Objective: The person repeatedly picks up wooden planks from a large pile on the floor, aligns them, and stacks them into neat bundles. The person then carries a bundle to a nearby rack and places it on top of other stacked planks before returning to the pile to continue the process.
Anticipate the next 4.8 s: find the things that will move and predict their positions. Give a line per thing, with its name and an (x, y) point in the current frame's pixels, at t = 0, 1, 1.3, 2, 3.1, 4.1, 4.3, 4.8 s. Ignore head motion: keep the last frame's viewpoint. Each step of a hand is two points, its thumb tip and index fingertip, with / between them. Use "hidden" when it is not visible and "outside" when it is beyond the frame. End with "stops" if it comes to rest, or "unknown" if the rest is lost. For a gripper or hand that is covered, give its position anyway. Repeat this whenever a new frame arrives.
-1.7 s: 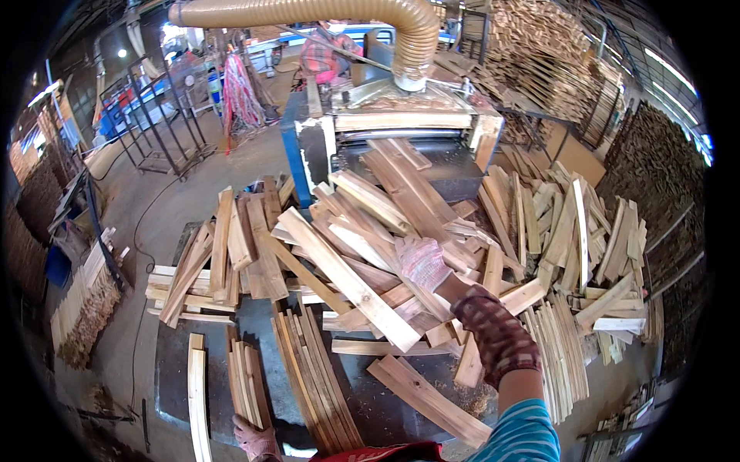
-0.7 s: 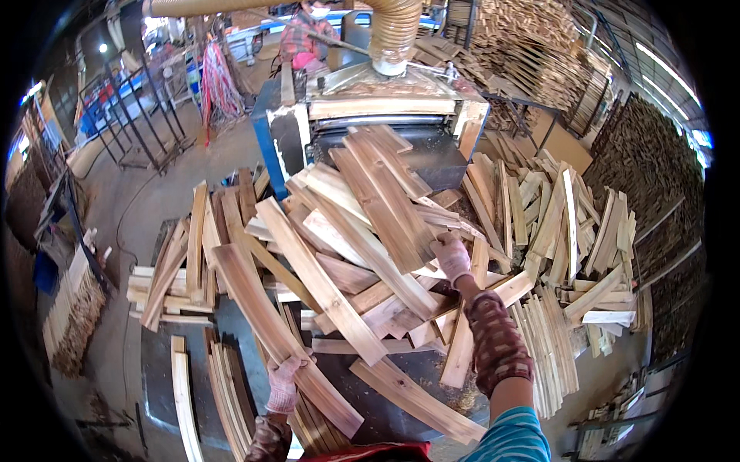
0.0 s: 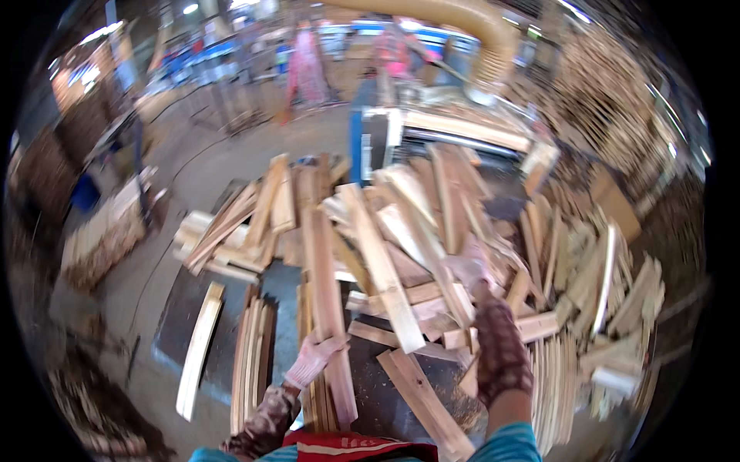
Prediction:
reddish-brown wooden plank: (327, 312) (216, 342) (226, 346) (223, 349) hidden hidden hidden hidden
tan wooden plank: (449, 202) (454, 208) (452, 204) (445, 203) (216, 334) (213, 347) (221, 347) hidden
brown knotty wooden plank: hidden (473, 173) (473, 173) (473, 173) (461, 196) (463, 181) (457, 208) (389, 264)
left hand: (343, 340)/(344, 336) (219, 376)/(213, 362) (226, 382)/(218, 370) (213, 373)/(203, 362) (223, 368)/(217, 351) (214, 369)/(206, 358) (229, 340)/(220, 326) (383, 311)/(388, 303)
right hand: (446, 257)/(467, 238) (464, 264)/(493, 249) (455, 262)/(474, 244) (459, 257)/(478, 234) (469, 259)/(482, 244) (473, 226)/(490, 221) (456, 259)/(471, 261) (412, 326)/(416, 304)

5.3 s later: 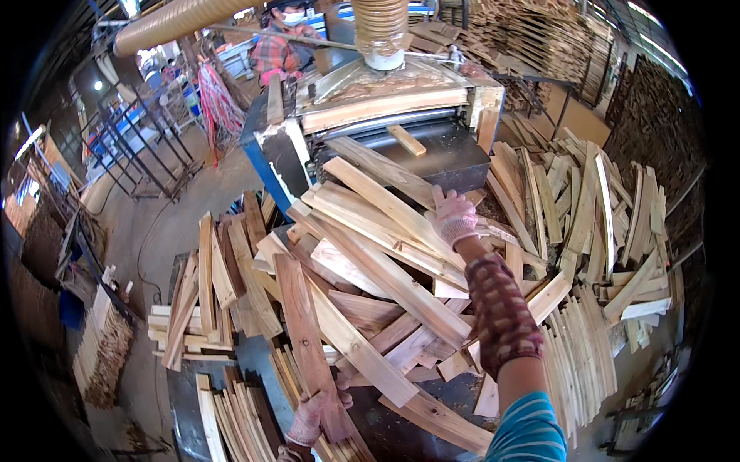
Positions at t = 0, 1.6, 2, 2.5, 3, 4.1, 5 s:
brown knotty wooden plank: (306, 341) (256, 440) (267, 437) (267, 437) hidden hidden hidden
grey-brown wooden plank: (382, 171) (243, 431) (298, 421) (293, 405) (295, 405) (295, 405) hidden
thin tapered wooden strip: (406, 140) (406, 140) (406, 140) (406, 140) (415, 241) (182, 317) (168, 334)
dark brown wooden plank: hidden hidden hidden (421, 172) (421, 172) (400, 272) (256, 432)
left hand: (325, 394)/(337, 382) outside/(272, 450) (314, 435)/(307, 428) (307, 426)/(305, 419) (304, 410)/(279, 397) (245, 327)/(232, 308) (280, 448)/(290, 442)
right hand: (428, 217)/(440, 190) outside/(392, 451) outside/(392, 449) (453, 290)/(462, 265) (448, 311)/(457, 287) (412, 349)/(432, 317) (444, 351)/(448, 331)

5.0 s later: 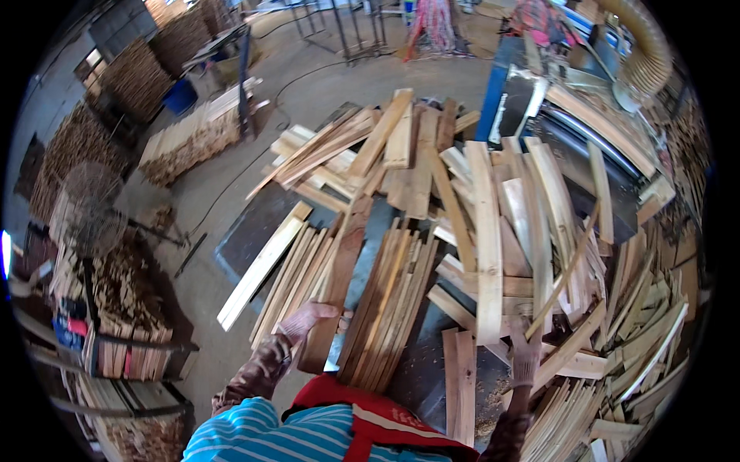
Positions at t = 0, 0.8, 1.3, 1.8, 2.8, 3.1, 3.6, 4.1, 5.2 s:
dark brown wooden plank: (339, 283) (361, 287) (375, 285) hidden hidden hidden hidden hidden hidden
pale knotty wooden plank: (563, 271) (555, 316) (508, 239) stops
pinkish wooden plank: hidden (529, 237) (532, 232) (511, 265) (461, 265) (423, 271) (321, 286) (317, 284) hidden
light brown wooden plank: hidden hidden (560, 217) (560, 217) (522, 252) (439, 258) (332, 290) (328, 287) hidden
cream wooden plank: hidden hidden hidden hidden (552, 202) (552, 202) (552, 202) (550, 211) (258, 270)
left hand: (337, 312)/(345, 312) (362, 308)/(354, 299) (409, 285)/(405, 262) (506, 297)/(510, 294) (438, 328)/(448, 309) (410, 321)/(418, 294) (311, 335)/(301, 310) (320, 317)/(297, 285) (402, 309)/(403, 287)
right hand: (521, 331)/(533, 319) (498, 394)/(522, 377) (522, 304)/(546, 289) (495, 322)/(508, 308) (486, 337)/(507, 339) (426, 355)/(454, 334) (540, 258)/(567, 246) (561, 280)/(568, 273) (531, 324)/(525, 318)

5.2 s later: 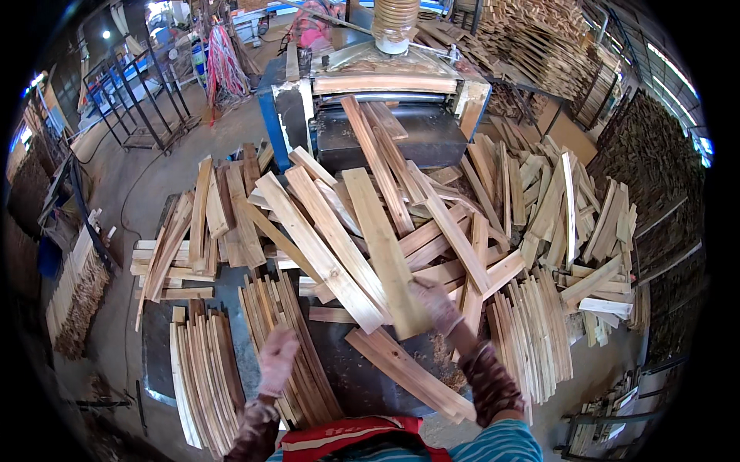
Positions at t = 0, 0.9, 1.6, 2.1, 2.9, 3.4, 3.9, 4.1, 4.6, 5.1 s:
cream wooden plank: (183, 381) (183, 381) (179, 364) (176, 364) (164, 366) (166, 382) stops
wide yellowish wooden plank: (384, 248) (229, 282) (203, 210) stops
dark grained wooden plank: hidden (401, 250) (387, 226) (392, 271) (329, 309) (290, 327) (332, 342) (336, 354) (317, 351) (317, 351)
left hand: (293, 344)/(284, 326) (241, 379)/(236, 363) (197, 417)/(181, 409) (186, 408)/(179, 408) (199, 409)/(183, 398) (201, 391)/(190, 384) (259, 399)/(248, 376) (242, 399)/(238, 385) (244, 401)/(242, 391) (282, 356)/(274, 337)
right hand: (409, 284)/(403, 282) (416, 301)/(417, 287) (409, 308)/(411, 287) (412, 342)/(438, 307) (368, 380)/(379, 343) (326, 388)/(339, 352) (360, 403)/(375, 370) (363, 410)/(372, 385) (337, 359)/(338, 342) (374, 283)/(395, 260)

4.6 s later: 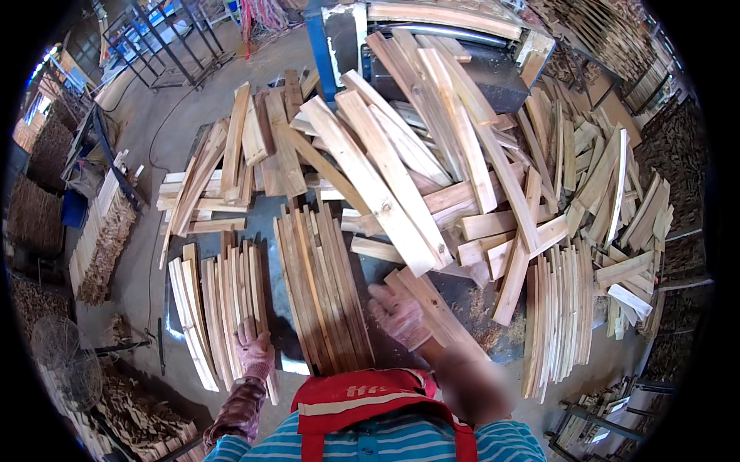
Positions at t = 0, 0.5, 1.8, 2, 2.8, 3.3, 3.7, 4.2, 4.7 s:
greyish tan wooden plank: hidden hidden (371, 156) (347, 159) (284, 283) hidden hidden hidden hidden
bunch of reddish wooden planks: hidden (404, 85) (404, 85) (400, 83) (502, 69) (465, 308) (510, 304) (528, 341) (526, 314)
left hand: (267, 343)/(265, 332) (313, 296)/(308, 275) (374, 233)/(387, 226) (343, 252)/(354, 246) (299, 342)/(294, 341) (313, 310)/(296, 287) (470, 329)/(474, 294) (299, 314)/(283, 304) (277, 316)/(264, 320)
right hand: (374, 304)/(377, 285) (420, 223)/(444, 201) (446, 190)/(465, 160) (403, 132)/(421, 104) (488, 73)/(489, 72) (447, 310)/(431, 295) (458, 332)/(489, 299) (511, 373)/(521, 355) (519, 345)/(538, 326)

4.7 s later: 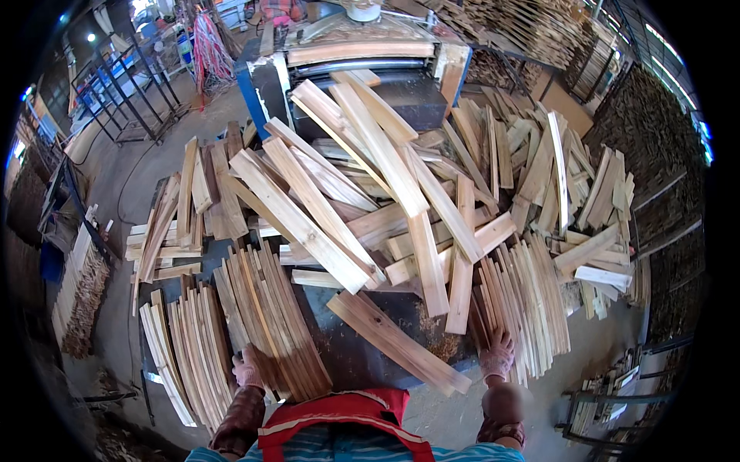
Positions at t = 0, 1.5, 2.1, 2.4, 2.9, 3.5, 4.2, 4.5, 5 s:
wide orange-tan wooden plank: (382, 144) (324, 156) (284, 213) (286, 216) (288, 227) (285, 222) (281, 234) stops
wide pale wooden plank: (379, 110) (379, 110) (379, 110) (365, 120) (286, 230) (281, 220) (275, 236) (280, 235) (282, 242)
wide peach wooden plank: hidden (311, 58) (311, 58) (311, 58) (311, 58) (329, 145) (303, 209) (305, 204) (282, 195)
olive-tan wooden plank: hidden hidden hidden hidden hidden hidden (411, 201) (377, 210) (377, 210)
tan plank with a knot: hidden hidden hidden hidden (363, 90) (363, 90) (363, 90) (363, 90) (344, 151)
left hand: (240, 351)/(231, 356) (304, 283)/(294, 265) (298, 262)/(308, 257) (294, 274)/(302, 267) (295, 268)/(296, 261) (288, 261)/(294, 257) (290, 266)/(290, 263) (295, 263)/(294, 259) (296, 265)/(296, 263)
right hand: (485, 350)/(501, 327) (349, 241)/(372, 209) (327, 258)/(325, 231) (381, 164)/(393, 137) (331, 232)/(341, 212) (317, 262)/(340, 249) (418, 237)/(432, 227) (401, 194)/(419, 176) (358, 221)/(375, 207)

